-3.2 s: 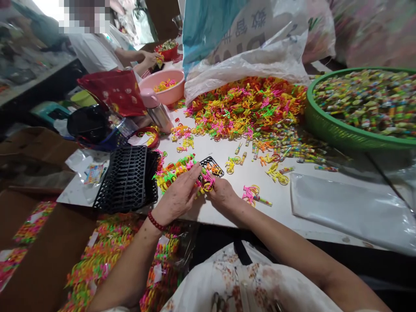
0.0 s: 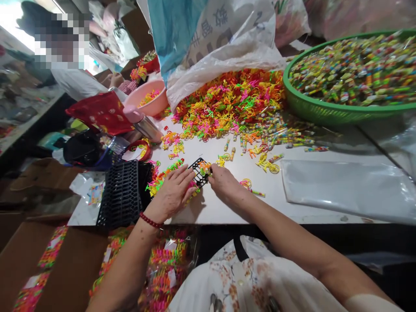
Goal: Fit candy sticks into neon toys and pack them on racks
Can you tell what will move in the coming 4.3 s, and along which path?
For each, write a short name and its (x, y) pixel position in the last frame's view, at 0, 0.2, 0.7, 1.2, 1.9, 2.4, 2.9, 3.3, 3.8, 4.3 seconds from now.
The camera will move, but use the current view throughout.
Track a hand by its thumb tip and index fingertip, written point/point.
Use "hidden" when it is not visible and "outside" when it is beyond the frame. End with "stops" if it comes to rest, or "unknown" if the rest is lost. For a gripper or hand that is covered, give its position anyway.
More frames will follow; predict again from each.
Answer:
black rack filled with neon toys: (177, 178) (177, 178) (177, 178) (177, 178) (177, 178) (177, 178) (177, 178) (177, 178) (174, 187) (178, 189)
orange and green toy with candy stick: (205, 168) (211, 166) (208, 163) (196, 171) (188, 178) (187, 183) (189, 181) (187, 184) (184, 187) (188, 192)
left hand: (194, 189)/(198, 175) (196, 188)/(199, 178) (198, 189)/(201, 176) (190, 186)/(193, 167) (190, 184)/(195, 172) (189, 184)/(195, 176) (195, 190)/(197, 182) (187, 188)/(190, 179) (184, 195)/(189, 188) (188, 203)/(192, 197)
right hand: (210, 178)/(209, 173) (211, 177)/(209, 177) (204, 174)/(205, 175) (196, 182)/(194, 178) (196, 187)/(190, 184) (198, 187)/(192, 185) (199, 189)/(193, 186) (199, 186)/(195, 187) (194, 188)/(193, 191) (199, 196)/(197, 198)

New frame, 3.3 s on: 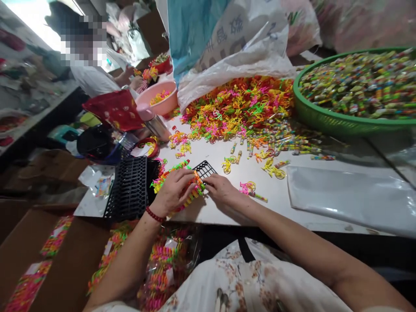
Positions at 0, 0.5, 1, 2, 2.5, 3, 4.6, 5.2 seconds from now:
black rack filled with neon toys: (182, 181) (181, 184) (185, 187) (185, 184) (192, 195) stops
orange and green toy with candy stick: (198, 181) (197, 184) (203, 189) (209, 184) (206, 190) hidden hidden hidden
yellow bicycle toy with candy stick: (273, 168) (273, 168) (273, 168) (273, 168) (273, 168) (273, 168) (264, 158) (249, 173)
left hand: (195, 186)/(199, 178) (192, 193)/(197, 187) (195, 201)/(199, 195) (197, 192)/(201, 180) (206, 201)/(211, 181) (207, 206)/(212, 185) (208, 190)/(208, 170) (208, 188)/(211, 171)
right hand: (206, 186)/(201, 186) (200, 187)/(199, 190) (205, 195)/(203, 197) (204, 186)/(207, 190) (208, 190)/(202, 189) (256, 197)/(253, 200) (263, 170)/(257, 169) (256, 171)/(252, 173)

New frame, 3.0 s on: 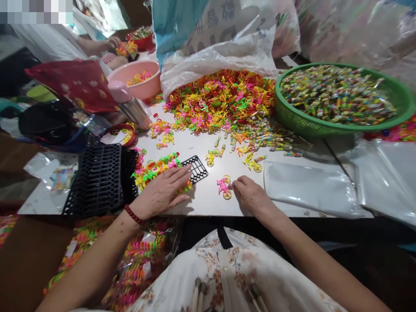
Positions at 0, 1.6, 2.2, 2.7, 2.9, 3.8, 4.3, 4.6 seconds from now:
yellow bicycle toy with candy stick: (252, 163) (247, 151) (231, 166) (199, 160) (196, 165) hidden hidden hidden
orange bicycle toy with green wheel: hidden hidden hidden hidden hidden (243, 139) (235, 141) (222, 156)
left hand: (189, 198)/(194, 176) (190, 181)/(191, 162) (190, 180)/(194, 162) (191, 180)/(193, 160) (191, 181)/(194, 159) (193, 183)/(199, 165) (191, 182)/(196, 164) (191, 172)/(190, 153)
right hand: (236, 188)/(233, 190) (244, 162)/(239, 162) (238, 163)/(234, 165) (197, 165)/(195, 164) (197, 171)/(194, 170) (253, 139)/(247, 135) (239, 142)/(237, 141) (225, 159)/(228, 158)

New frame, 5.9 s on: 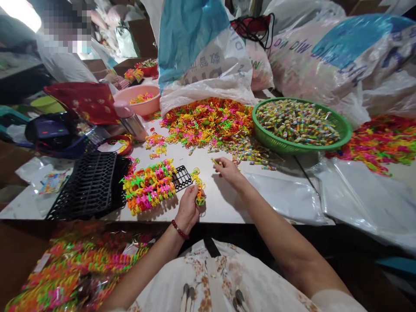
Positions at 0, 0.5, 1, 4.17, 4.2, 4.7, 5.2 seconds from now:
orange bicycle toy with green wheel: (200, 197) (204, 199) (209, 200) (215, 178) stops
striped candy stick: (217, 162) (225, 193) (224, 200) (222, 185) stops
left hand: (200, 185)/(198, 189) (203, 184)/(202, 190) (208, 188)/(207, 193) (39, 130)/(35, 125) (49, 129)/(46, 123) (186, 141)/(185, 141) (202, 139)/(199, 135)
right hand: (214, 165)/(212, 162) (219, 194)/(222, 195) (218, 198)/(215, 198) (219, 204)/(216, 196) (219, 204)/(216, 196) (227, 202)/(225, 192) (236, 203)/(230, 196)

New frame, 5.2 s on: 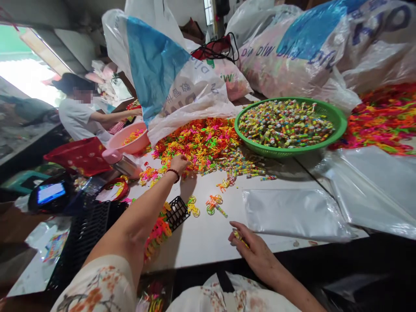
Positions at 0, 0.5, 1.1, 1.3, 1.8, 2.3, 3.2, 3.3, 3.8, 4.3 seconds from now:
striped candy stick: (239, 237) (231, 220) (236, 234) (229, 233) (227, 236) (225, 242) (231, 244) (232, 245) (232, 236) (237, 230)
pink bicycle toy with red wheel: hidden (192, 184) (215, 230) (212, 235) (213, 244) (215, 246) (216, 244) (216, 243) (218, 236) (223, 223)
yellow bicycle toy: (193, 206) (193, 206) (193, 206) (193, 206) (193, 206) (193, 206) (193, 206) (193, 206) (193, 206) (199, 199)
left hand: (191, 164)/(187, 161) (189, 181)/(189, 181) (213, 232)/(204, 229) (216, 244)/(205, 233) (209, 231)/(208, 236) (210, 235)/(210, 238) (213, 233)/(212, 236) (214, 232)/(213, 236) (206, 218)/(208, 226) (198, 202)/(197, 202)
right hand: (234, 236)/(229, 225) (229, 228)/(224, 223) (221, 252)/(225, 238) (221, 250)/(221, 245) (222, 249)/(218, 241) (220, 257)/(218, 252) (223, 255)/(218, 249) (222, 254)/(217, 248) (224, 247)/(220, 243) (240, 187)/(238, 187)

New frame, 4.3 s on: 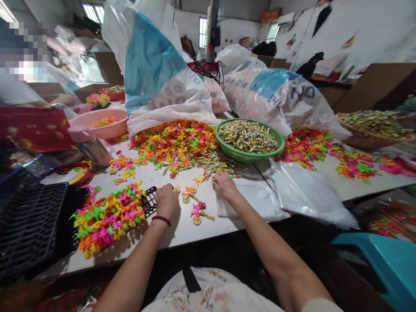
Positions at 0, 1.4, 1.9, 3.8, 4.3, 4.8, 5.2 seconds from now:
yellow bicycle toy: (176, 190) (189, 212) (184, 221) (191, 214) stops
striped candy stick: hidden (198, 213) (194, 222) (204, 215) stops
striped candy stick: hidden hidden hidden (197, 224) (203, 227) (203, 207) (218, 209)
left hand: (176, 191)/(174, 192) (185, 197)/(185, 203) (187, 200)/(185, 207) (116, 107)/(116, 101) (174, 168)/(170, 166) (198, 188)/(196, 193) (185, 175)/(185, 167)
right hand: (214, 180)/(212, 181) (192, 215)/(189, 210) (189, 223)/(186, 221) (201, 230)/(194, 225) (202, 230)/(197, 228) (208, 206)/(199, 192) (216, 208)/(210, 204)

